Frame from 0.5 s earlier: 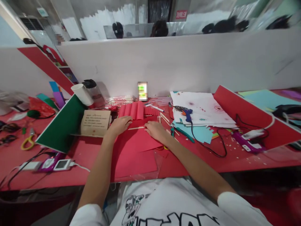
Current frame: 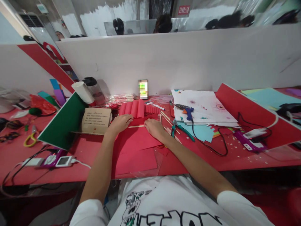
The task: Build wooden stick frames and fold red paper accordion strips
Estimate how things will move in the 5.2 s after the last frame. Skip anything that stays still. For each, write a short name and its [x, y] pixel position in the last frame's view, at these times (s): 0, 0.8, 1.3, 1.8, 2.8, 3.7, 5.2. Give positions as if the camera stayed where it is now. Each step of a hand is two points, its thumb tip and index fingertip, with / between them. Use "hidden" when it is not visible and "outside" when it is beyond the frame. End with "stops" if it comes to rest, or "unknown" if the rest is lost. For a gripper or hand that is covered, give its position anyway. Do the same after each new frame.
short flat wooden stick: [137, 126] [137, 136] stops
short flat wooden stick: [166, 116] [166, 116] [166, 116] [166, 116] [166, 116] [170, 113] [136, 126]
left hand: [131, 120]/[133, 120] [130, 120]/[132, 120] [130, 119]/[132, 120] [130, 119]/[132, 120] [130, 120]/[132, 120] [130, 119]/[132, 119] [124, 135]/[124, 135]
right hand: [146, 125]/[146, 126] [146, 134]/[146, 134] [173, 119]/[174, 119] [170, 120]/[172, 119] [172, 119]/[173, 118] [176, 117]/[176, 119] [145, 125]/[146, 125]

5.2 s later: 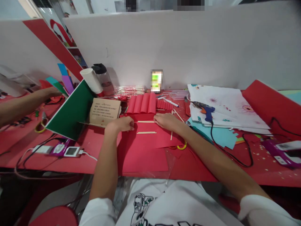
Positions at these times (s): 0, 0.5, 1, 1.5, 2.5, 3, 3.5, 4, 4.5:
long thin wooden stick: [172, 132] [172, 132] [172, 132] [173, 127] [184, 125] [168, 137] [163, 138] stops
left hand: [132, 130]/[133, 130] [133, 136]/[132, 134] [133, 136]/[132, 134] [133, 136]/[132, 134] [134, 133]/[133, 132] stops
right hand: [156, 121]/[156, 121] [156, 122]/[156, 122] [155, 121]/[156, 122] [169, 122]/[171, 121] [176, 123]/[176, 122] [163, 133]/[163, 130] [162, 134]/[163, 133] stops

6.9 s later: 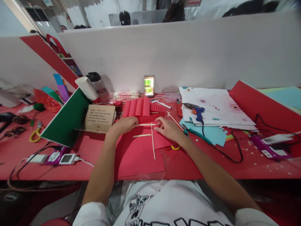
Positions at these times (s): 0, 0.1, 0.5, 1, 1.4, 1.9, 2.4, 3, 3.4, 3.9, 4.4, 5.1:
short flat wooden stick: [147, 125] [147, 123] [150, 118] [152, 117] [152, 116] [151, 115] [152, 115] [151, 118] [147, 122] [141, 126] stops
left hand: [136, 125]/[135, 126] [137, 123]/[136, 124] [139, 119]/[137, 119] [141, 121]/[143, 118] [142, 119]/[143, 118] [140, 118]/[145, 113] [140, 117]/[146, 114] [142, 118]/[144, 118] [140, 122]/[140, 122] [131, 125]/[134, 126] [136, 125]/[137, 125] [138, 124]/[138, 123]
right hand: [155, 128]/[155, 123] [155, 126]/[154, 122] [158, 119]/[156, 118] [160, 116]/[158, 115] [161, 116]/[159, 114] [161, 116]/[159, 115] [160, 117]/[159, 115] [159, 118]/[157, 117] [156, 122]/[154, 119] [152, 134]/[152, 134] [156, 134]/[154, 133] [156, 133]/[154, 130]

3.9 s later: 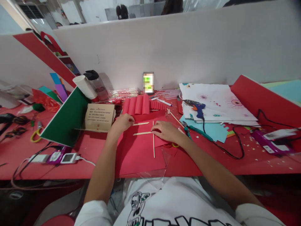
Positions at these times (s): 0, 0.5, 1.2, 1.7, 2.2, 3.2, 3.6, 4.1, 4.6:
left hand: [131, 124]/[135, 124] [136, 123]/[137, 123] [138, 122]/[138, 121] [145, 136]/[142, 134] stops
right hand: [153, 132]/[152, 132] [156, 132]/[154, 131] [156, 130]/[154, 127] stops

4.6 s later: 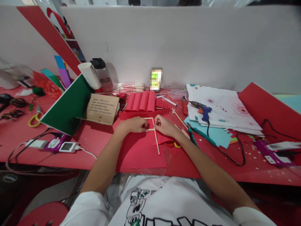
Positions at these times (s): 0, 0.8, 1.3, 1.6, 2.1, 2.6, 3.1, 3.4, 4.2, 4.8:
long thin wooden stick: [156, 136] [156, 136] [156, 136] [156, 136] [154, 136] [158, 131] [161, 110] [158, 124] [160, 132] [158, 135]
right hand: [155, 126]/[157, 123] [156, 127]/[157, 124] [155, 127]/[157, 123] [155, 126]/[157, 124] [152, 126]/[155, 124] [160, 119]/[157, 119] [160, 121]/[158, 119] [156, 130]/[153, 123] [159, 135]/[155, 118] [156, 137]/[152, 123]

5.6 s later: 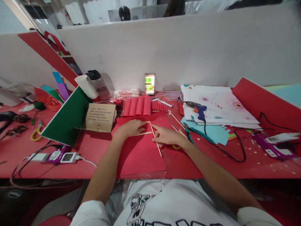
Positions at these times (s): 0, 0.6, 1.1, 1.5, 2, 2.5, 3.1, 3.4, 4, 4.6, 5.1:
right hand: [153, 141]/[150, 126] [152, 141]/[149, 129] [152, 141]/[149, 132] [152, 141]/[150, 135] [151, 141]/[150, 134] [151, 140]/[150, 135] [151, 140]/[149, 133] [151, 140]/[149, 131] stops

